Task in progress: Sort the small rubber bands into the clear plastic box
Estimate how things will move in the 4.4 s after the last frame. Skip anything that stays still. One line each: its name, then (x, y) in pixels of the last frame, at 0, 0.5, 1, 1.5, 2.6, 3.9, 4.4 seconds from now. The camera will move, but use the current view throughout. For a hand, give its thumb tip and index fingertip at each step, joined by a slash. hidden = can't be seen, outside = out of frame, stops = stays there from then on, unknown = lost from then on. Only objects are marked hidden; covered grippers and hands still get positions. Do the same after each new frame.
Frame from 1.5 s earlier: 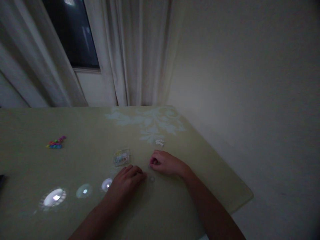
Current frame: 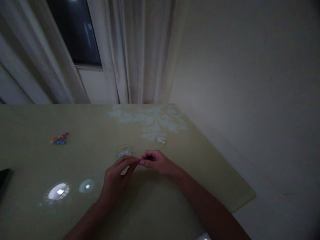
bunch of small rubber bands: (140, 161) (134, 158) (133, 158) (129, 155) (129, 157) (126, 149) (126, 153)
left hand: (136, 163)/(139, 162) (134, 158)/(133, 157) (133, 158)/(133, 157) (129, 154)/(128, 153) (129, 156)/(130, 155) (125, 147)/(128, 149) (124, 152)/(121, 140)
right hand: (139, 162)/(140, 164) (140, 171)/(140, 168) (139, 171)/(137, 169) (136, 170)/(136, 169) (147, 176)/(146, 175) (153, 142)/(155, 144) (155, 147)/(158, 139)

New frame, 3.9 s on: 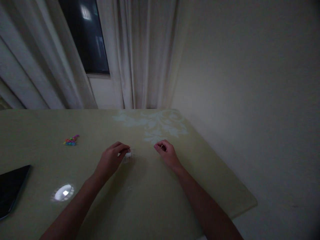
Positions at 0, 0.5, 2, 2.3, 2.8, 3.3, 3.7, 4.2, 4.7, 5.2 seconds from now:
clear plastic box: (128, 155) (129, 156) (179, 140) (179, 140) (179, 140) (179, 140) (179, 140) (179, 140) (179, 140) (167, 147)
small white trinket: hidden (162, 145) (181, 138) (181, 138) (181, 138) (181, 138) (181, 138) (181, 138) (181, 138) (169, 145)
bunch of small rubber bands: (129, 151) (129, 155) (179, 140) (179, 140) (179, 140) (179, 140) (179, 140) (179, 140) (179, 140) (167, 148)
left hand: (128, 150)/(130, 151) (127, 154)/(125, 143) (141, 174)/(148, 170) (139, 176)/(147, 172) (139, 175)/(146, 170) (139, 174)/(146, 171) (138, 175)/(147, 171) (138, 176)/(147, 172) (139, 175)/(147, 172) (139, 164)/(139, 167)
right hand: (155, 145)/(156, 148) (157, 151)/(159, 143) (132, 172)/(129, 157) (126, 184)/(122, 165) (125, 185)/(122, 164) (124, 185)/(122, 164) (124, 185)/(122, 165) (125, 185)/(122, 165) (125, 185)/(122, 165) (169, 141)/(173, 132)

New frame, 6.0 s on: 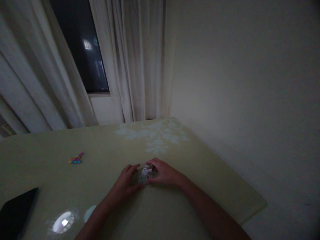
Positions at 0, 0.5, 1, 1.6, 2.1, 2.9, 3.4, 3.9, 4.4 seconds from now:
clear plastic box: (146, 174) (145, 176) (133, 167) (143, 169) (122, 164) (128, 169) stops
small white trinket: (148, 170) (147, 173) (172, 150) stops
bunch of small rubber bands: (146, 176) (144, 178) (134, 167) (136, 173) (138, 179) (147, 179) (146, 175) (143, 180) (143, 183)
left hand: (141, 183)/(141, 166) (141, 185)/(140, 169) (134, 173)/(130, 159) (132, 177)/(144, 164) (125, 166)/(121, 153) (142, 180)/(143, 170) (142, 180)/(145, 175) (145, 182)/(147, 181) (139, 194)/(141, 175)
right hand: (147, 186)/(145, 165) (147, 188)/(142, 166) (168, 155)/(169, 146) (143, 180)/(147, 159) (135, 192)/(133, 172) (152, 181)/(146, 176) (147, 177)/(145, 174) (146, 181)/(144, 182) (149, 188)/(145, 170)

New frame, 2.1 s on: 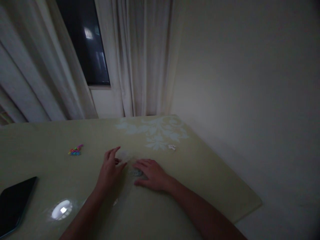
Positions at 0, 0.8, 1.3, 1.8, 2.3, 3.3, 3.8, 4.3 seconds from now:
clear plastic box: (122, 157) (128, 163) stops
bunch of small rubber bands: (138, 173) (147, 173) (145, 170) (143, 175) (143, 177) (143, 177) (144, 170) (146, 175)
left hand: (125, 160)/(121, 147) (141, 174)/(142, 164) (141, 174)/(144, 170) (144, 177)/(146, 175) (138, 187)/(140, 169) (139, 193)/(144, 172) (140, 169)/(142, 167) (144, 196)/(147, 172)
right hand: (134, 186)/(132, 166) (151, 175)/(146, 170) (147, 172)/(144, 169) (145, 176)/(143, 176) (148, 182)/(144, 165) (144, 185)/(141, 172) (145, 169)/(142, 169) (145, 180)/(143, 173)

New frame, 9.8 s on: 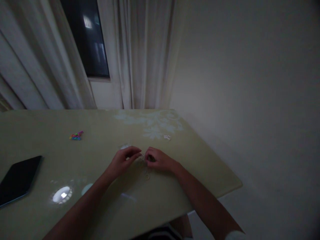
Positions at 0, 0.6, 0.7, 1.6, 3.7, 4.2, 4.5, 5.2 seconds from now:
right hand: (146, 163)/(146, 162) (144, 154)/(146, 155) (145, 154)/(146, 155) (144, 153)/(145, 154) (144, 155)/(144, 157) (143, 155)/(144, 157) (143, 155)/(144, 157) (139, 160)/(143, 154)

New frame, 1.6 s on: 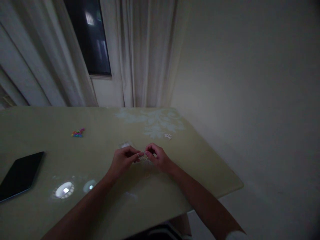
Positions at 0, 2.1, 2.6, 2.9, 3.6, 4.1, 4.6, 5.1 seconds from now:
right hand: (145, 152)/(146, 153) (144, 154)/(144, 156) (144, 154)/(144, 156) (144, 154)/(144, 156) (139, 159)/(143, 153) (141, 157)/(144, 154) stops

